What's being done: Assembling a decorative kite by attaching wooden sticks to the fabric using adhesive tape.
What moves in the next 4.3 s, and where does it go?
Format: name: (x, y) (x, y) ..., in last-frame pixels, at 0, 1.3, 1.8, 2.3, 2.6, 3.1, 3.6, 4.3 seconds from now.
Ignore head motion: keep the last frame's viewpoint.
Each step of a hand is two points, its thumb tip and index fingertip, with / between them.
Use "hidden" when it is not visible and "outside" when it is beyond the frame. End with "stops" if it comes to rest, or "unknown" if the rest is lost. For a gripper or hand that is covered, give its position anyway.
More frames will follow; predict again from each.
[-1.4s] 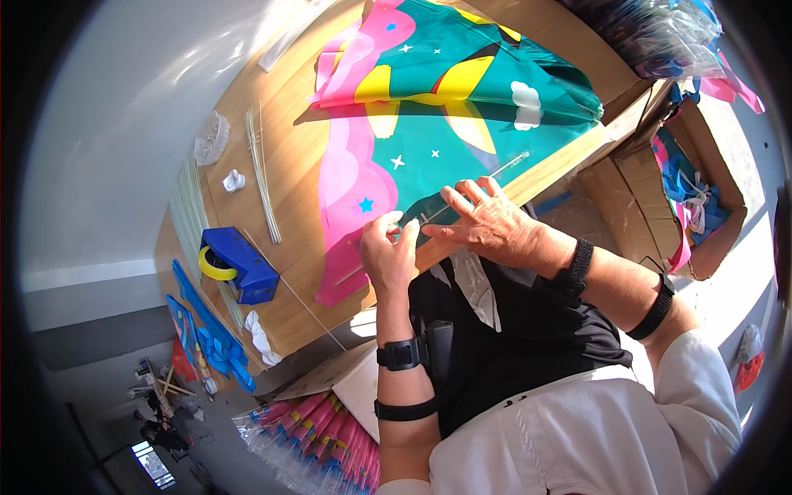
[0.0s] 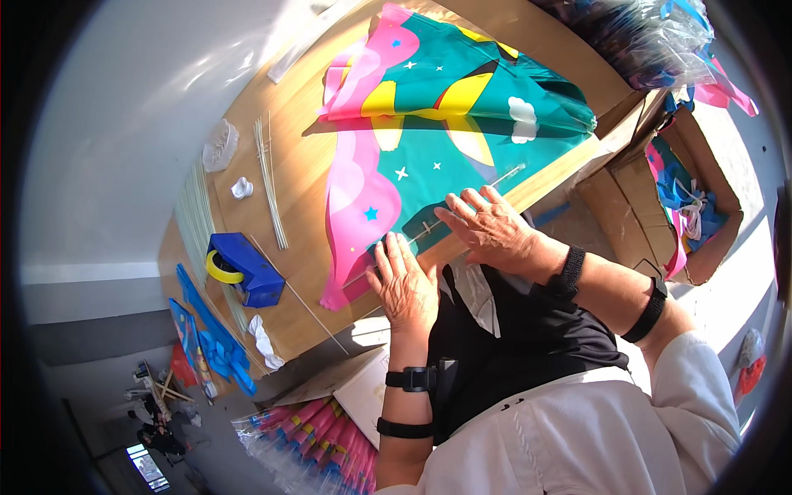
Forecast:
teal and pink patterned kite fabric: (439, 139) (432, 135) (428, 124) (440, 134) (437, 132) stops
thin white kite stick with connector: hidden hidden hidden (272, 170) (270, 158) (424, 230) (426, 227) (431, 229)
left hand: (434, 265)/(396, 236) (277, 272)/(296, 266) (298, 234)/(283, 233) (276, 227)/(277, 229) (275, 234)/(274, 234) (351, 288)/(353, 284) (393, 275)/(366, 260) (408, 284)/(379, 265)
right hand: (471, 265)/(440, 210) (490, 178)/(490, 172) (508, 95)/(516, 91) (514, 83)/(524, 80) (514, 78)/(520, 61) (466, 205)/(452, 190) (471, 201)/(472, 199) (480, 192)/(479, 190)

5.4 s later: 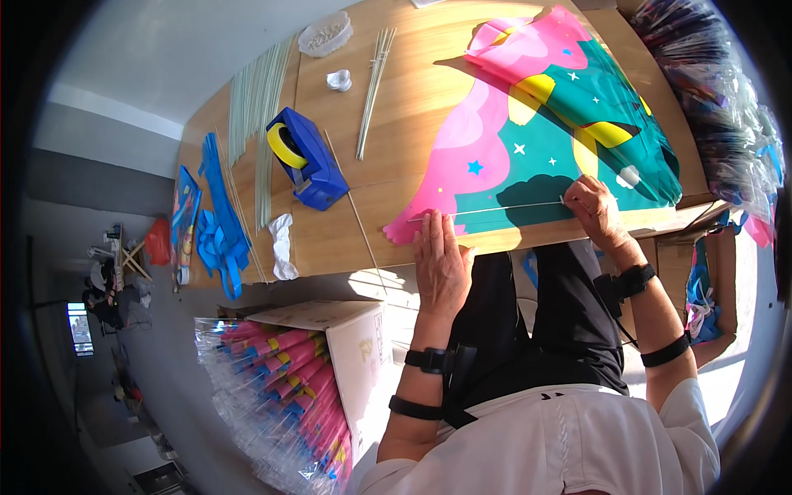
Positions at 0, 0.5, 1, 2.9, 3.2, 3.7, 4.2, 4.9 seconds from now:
left hand: (468, 249)/(446, 215) (467, 250)/(444, 213) (465, 251)/(443, 214) (382, 219)/(380, 229) (382, 220)/(378, 231) (390, 228)/(385, 230) (471, 251)/(458, 213) (474, 250)/(452, 214)
right hand: (571, 203)/(572, 201) (562, 203)/(565, 200) (553, 204)/(554, 200) (570, 204)/(570, 201) (565, 206)/(565, 203) (555, 208)/(555, 205) (554, 206)/(553, 202) (549, 206)/(553, 203)

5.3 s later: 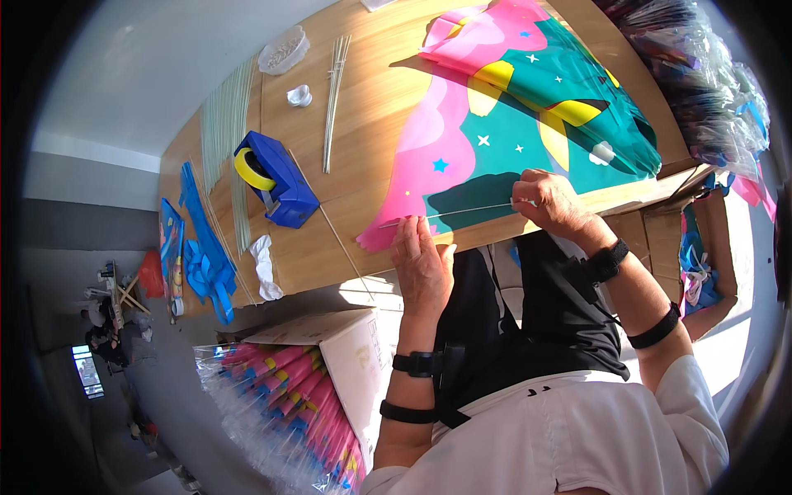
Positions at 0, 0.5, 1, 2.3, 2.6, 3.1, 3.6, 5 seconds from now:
thin white kite stick with connector: (485, 207) (487, 203) (486, 203) (496, 200) (497, 199) (486, 202) (485, 202) (469, 208)
long tan wooden stick: (332, 229) (332, 229) (332, 229) (332, 229) (332, 229) (332, 229) (332, 229) (345, 248)
right hand: (520, 205)/(524, 201) (512, 199)/(515, 199) (503, 200)/(504, 196) (490, 200)/(490, 195) (489, 201)/(490, 198) (496, 200)/(499, 198) (496, 201)/(499, 198) (393, 268)/(400, 266)

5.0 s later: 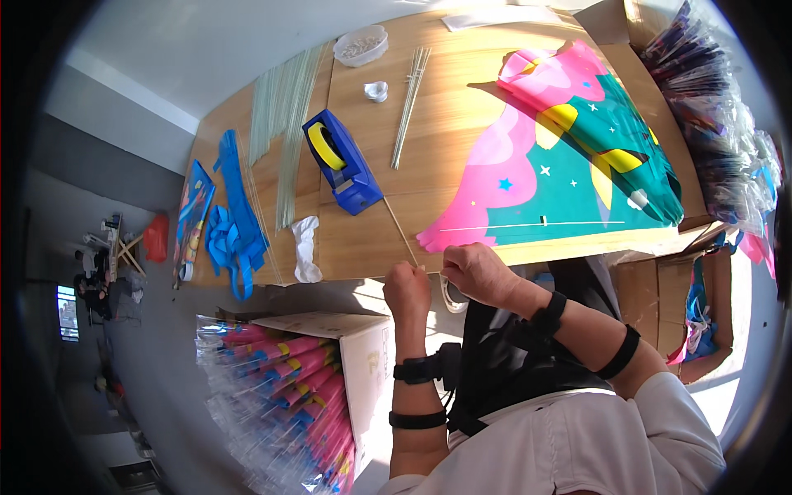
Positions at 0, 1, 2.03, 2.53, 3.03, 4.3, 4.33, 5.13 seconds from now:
long tan wooden stick: (406, 241) (410, 284) (401, 301) (411, 245) (396, 213) stops
strip of clear adhesive tape: hidden hidden (384, 309) (385, 296) (384, 286) (393, 290) (393, 290) (510, 259)
left hand: (425, 265)/(414, 277) (321, 216)/(325, 213) (436, 390)/(436, 394) (431, 394)/(429, 396) (442, 397)/(440, 393) (441, 393)/(440, 393) (440, 393)/(439, 393) (402, 338)/(403, 336)
right hand: (449, 269)/(455, 269) (431, 318)/(438, 327) (410, 320)/(415, 326) (422, 273)/(427, 280) (353, 190)/(359, 197) (358, 193)/(362, 196) (359, 193)/(362, 195) (602, 189)/(608, 191)

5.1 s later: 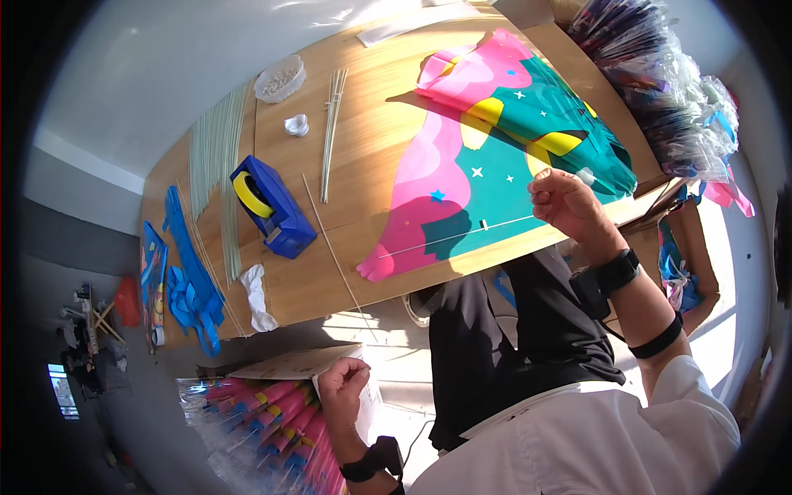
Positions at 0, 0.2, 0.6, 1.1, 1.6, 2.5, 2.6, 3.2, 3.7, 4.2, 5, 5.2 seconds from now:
strip of clear adhesive tape: (452, 275) (481, 278) (485, 255) (475, 239) (476, 239) (476, 239) (475, 238) (476, 238) (478, 237) (476, 237) stops
left hand: (365, 371)/(366, 370) (368, 336)/(366, 337) (364, 296)/(368, 296) (359, 261)/(360, 264) (359, 261)/(358, 265) (363, 260)/(362, 263) (364, 259)/(363, 260) (366, 262)/(363, 262) (369, 261)/(366, 260) (368, 264)/(364, 261) (365, 264)/(356, 258) (353, 266)/(345, 262)
right hand: (538, 181)/(544, 180) (580, 219)/(587, 223) (576, 220)/(583, 222) (573, 211)/(579, 214) (570, 213)/(576, 215) (569, 210)/(577, 214) (569, 211)/(577, 215) (572, 209)/(580, 213) (572, 209)/(581, 212) (572, 209)/(580, 212) (571, 207)/(586, 204) (571, 208)/(585, 204)

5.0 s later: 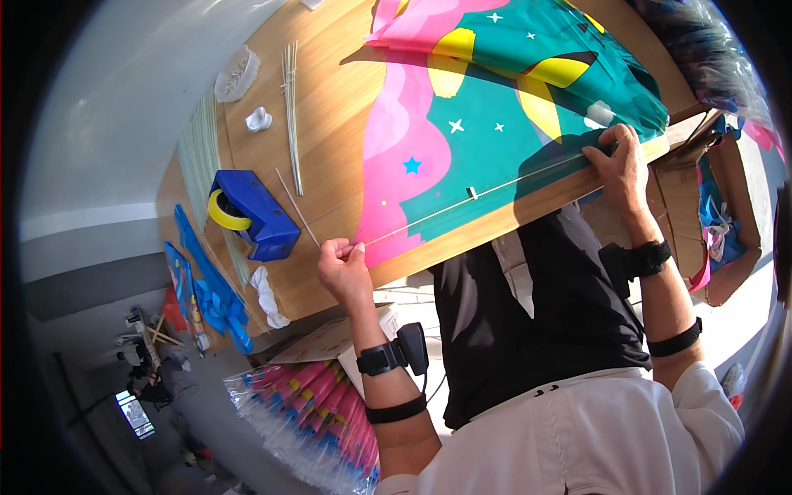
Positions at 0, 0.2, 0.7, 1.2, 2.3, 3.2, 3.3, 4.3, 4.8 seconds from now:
left hand: (359, 245)/(347, 242) (346, 251)/(336, 249) (352, 252)/(351, 253) (361, 246)/(359, 253) (367, 254)/(347, 243) (418, 260)/(384, 227) (419, 260)/(386, 227) (482, 238)/(447, 199) (286, 273)/(276, 267)
right hand: (589, 149)/(607, 144) (588, 150)/(606, 145) (589, 147)/(606, 146) (589, 148)/(605, 149) (589, 148)/(605, 150) (567, 197)/(566, 146) (562, 212)/(555, 155) (519, 249)/(502, 179) (472, 194)/(463, 142)

